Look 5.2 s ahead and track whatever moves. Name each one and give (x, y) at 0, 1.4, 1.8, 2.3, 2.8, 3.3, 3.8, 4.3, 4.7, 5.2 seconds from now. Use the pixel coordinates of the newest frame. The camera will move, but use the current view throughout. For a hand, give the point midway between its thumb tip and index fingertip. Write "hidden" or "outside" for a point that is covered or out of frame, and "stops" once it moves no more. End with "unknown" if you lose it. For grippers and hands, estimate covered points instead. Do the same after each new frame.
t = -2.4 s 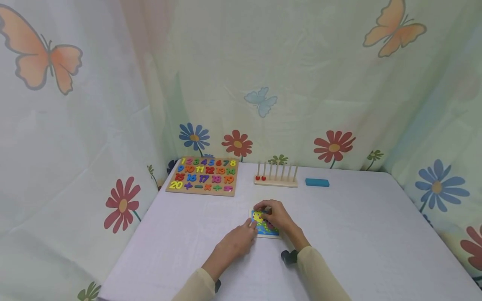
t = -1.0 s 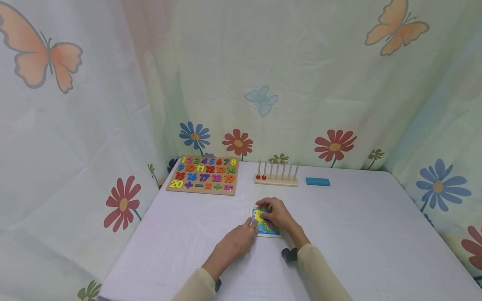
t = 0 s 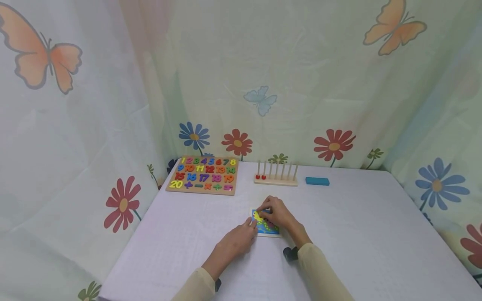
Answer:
blue jigsaw corner piece with yellow face: (256, 214) (257, 213) (256, 213) (257, 213) (257, 213) (257, 213) (259, 213) (274, 208) (285, 211) (290, 212)
right hand: (269, 213) (270, 208) (268, 209) (269, 210) (269, 211) (269, 211) (271, 209) (286, 205) (297, 207) (302, 209)

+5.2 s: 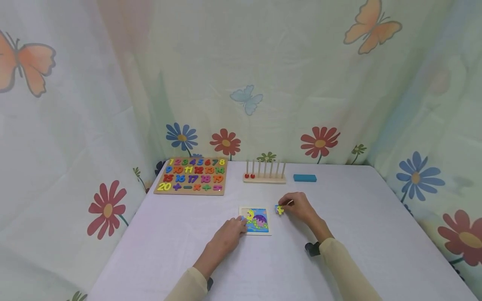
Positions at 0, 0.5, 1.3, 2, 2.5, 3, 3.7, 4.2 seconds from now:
right hand: (291, 206) (292, 207) (291, 203) (272, 200) (265, 207) stops

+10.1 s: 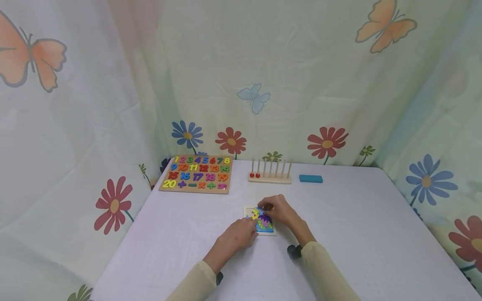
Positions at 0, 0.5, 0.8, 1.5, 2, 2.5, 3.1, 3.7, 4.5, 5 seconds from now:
blue and yellow jigsaw edge piece: (258, 212) (259, 212) (264, 208) (282, 205) (296, 207) (299, 210) stops
right hand: (271, 210) (272, 209) (276, 206) (295, 203) (308, 206) (311, 209) (310, 209) (312, 210) (305, 206) (283, 210)

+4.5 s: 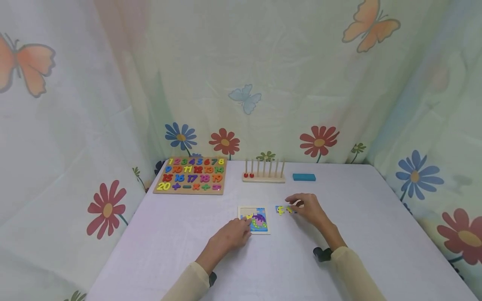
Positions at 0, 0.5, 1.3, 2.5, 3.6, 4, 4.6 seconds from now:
left hand: (262, 231) (263, 230) (273, 231) stops
right hand: (298, 205) (276, 209) (272, 210) stops

